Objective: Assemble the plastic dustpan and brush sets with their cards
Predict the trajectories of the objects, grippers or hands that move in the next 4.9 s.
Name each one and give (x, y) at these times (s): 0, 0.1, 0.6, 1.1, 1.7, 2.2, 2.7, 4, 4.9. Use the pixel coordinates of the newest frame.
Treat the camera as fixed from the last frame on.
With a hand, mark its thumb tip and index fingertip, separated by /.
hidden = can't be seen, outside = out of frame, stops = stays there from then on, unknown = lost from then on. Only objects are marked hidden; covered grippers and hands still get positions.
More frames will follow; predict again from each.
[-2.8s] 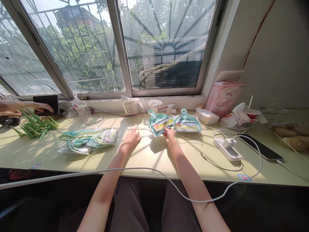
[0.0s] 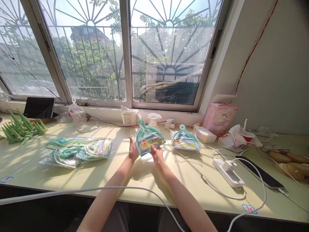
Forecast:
teal dustpan and brush set with card: (149, 139) (155, 138) (155, 137) (156, 138) (148, 140) (147, 143) (148, 146) (148, 146) (149, 141)
clear plastic bag: (147, 137) (153, 136) (154, 136) (156, 138) (148, 141) (147, 144) (148, 147) (148, 147) (149, 142)
left hand: (150, 135)/(154, 137) (150, 136)/(152, 136) (154, 144)/(151, 138) (156, 149)/(154, 144) (142, 146)/(142, 141) (142, 149)/(142, 144) (144, 152)/(144, 145) (144, 150)/(144, 147) (145, 149)/(145, 145)
right hand: (149, 144)/(152, 144) (152, 143)/(155, 143) (160, 139)/(160, 140) (161, 138)/(159, 140) (162, 144)/(159, 139) (156, 150)/(157, 144) (157, 141)/(162, 145) (151, 152)/(153, 152) (154, 148)/(155, 143)

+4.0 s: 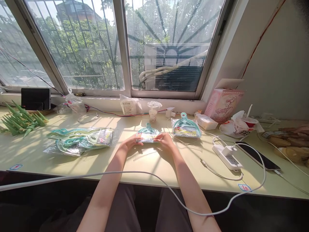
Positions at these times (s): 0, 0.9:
right hand: (152, 140)/(154, 140) (154, 136)/(155, 131)

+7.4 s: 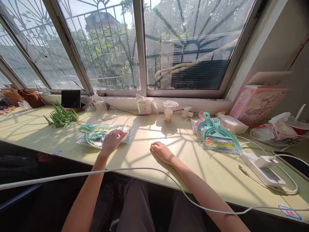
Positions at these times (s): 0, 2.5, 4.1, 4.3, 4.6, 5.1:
lime green dustpan: hidden (147, 123) (165, 133) (167, 132) (161, 134) (160, 142)
lime green brush with gray bristles: hidden (148, 122) (166, 134) (168, 133) (163, 135) (162, 140)
clear plastic bag: hidden (147, 124) (163, 131) (165, 131) (158, 129) (154, 136)
right hand: (154, 150)/(149, 152) (177, 140)/(176, 131) (171, 132)/(179, 137) (173, 131)/(180, 137) (168, 134)/(175, 137) (167, 139)/(174, 140)

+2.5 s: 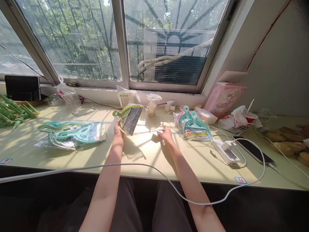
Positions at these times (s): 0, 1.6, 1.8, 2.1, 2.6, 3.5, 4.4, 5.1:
lime green dustpan: (129, 118) (148, 127) (150, 126) (144, 128) (143, 137) (159, 120) (161, 124) (144, 134)
lime green brush with gray bristles: (130, 117) (149, 128) (151, 127) (146, 129) (145, 135) (159, 121) (162, 123) (172, 148)
clear plastic bag: (129, 119) (146, 126) (148, 125) (141, 124) (137, 131) (106, 119) (112, 122) (112, 122)
left hand: (120, 116)/(124, 118) (133, 121)/(129, 123) (137, 124)/(134, 125) (131, 118)/(129, 121) (137, 122)/(132, 123) (109, 116)/(98, 114) (158, 131)/(156, 126) (139, 123)/(136, 126)
right hand: (160, 133)/(159, 125) (154, 126)/(161, 131) (155, 125)/(163, 130) (151, 128)/(158, 131) (150, 133)/(157, 133) (165, 119)/(169, 128) (158, 122)/(161, 124) (163, 136)/(177, 138)

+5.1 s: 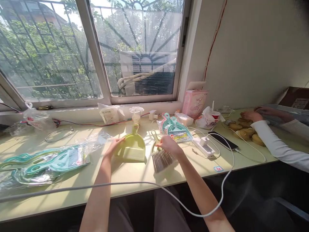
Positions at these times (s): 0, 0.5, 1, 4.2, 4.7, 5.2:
lime green dustpan: (132, 147) (140, 155) (132, 144) (132, 133) (135, 134) (136, 135)
lime green brush with gray bristles: (160, 155) (168, 156) (134, 143) (134, 133) (135, 133) (137, 134)
left hand: (126, 137)/(123, 141) (135, 145)/(131, 144) (128, 135)/(128, 136) (134, 136)/(128, 131) (134, 135)/(129, 131) (140, 142)/(134, 130)
right hand: (150, 145)/(162, 144) (172, 149)/(172, 150) (137, 136)/(139, 137) (144, 135)/(142, 136) (144, 137)/(145, 140) (145, 138)/(146, 140)

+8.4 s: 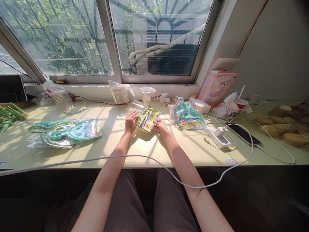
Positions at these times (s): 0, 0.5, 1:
lime green dustpan: (147, 119) (145, 115) (152, 112)
lime green brush with gray bristles: (146, 117) (145, 114) (152, 111)
clear plastic bag: (136, 111) (142, 110) (151, 111)
left hand: (137, 118)/(142, 116) (138, 113)/(139, 113) (152, 123)/(154, 121)

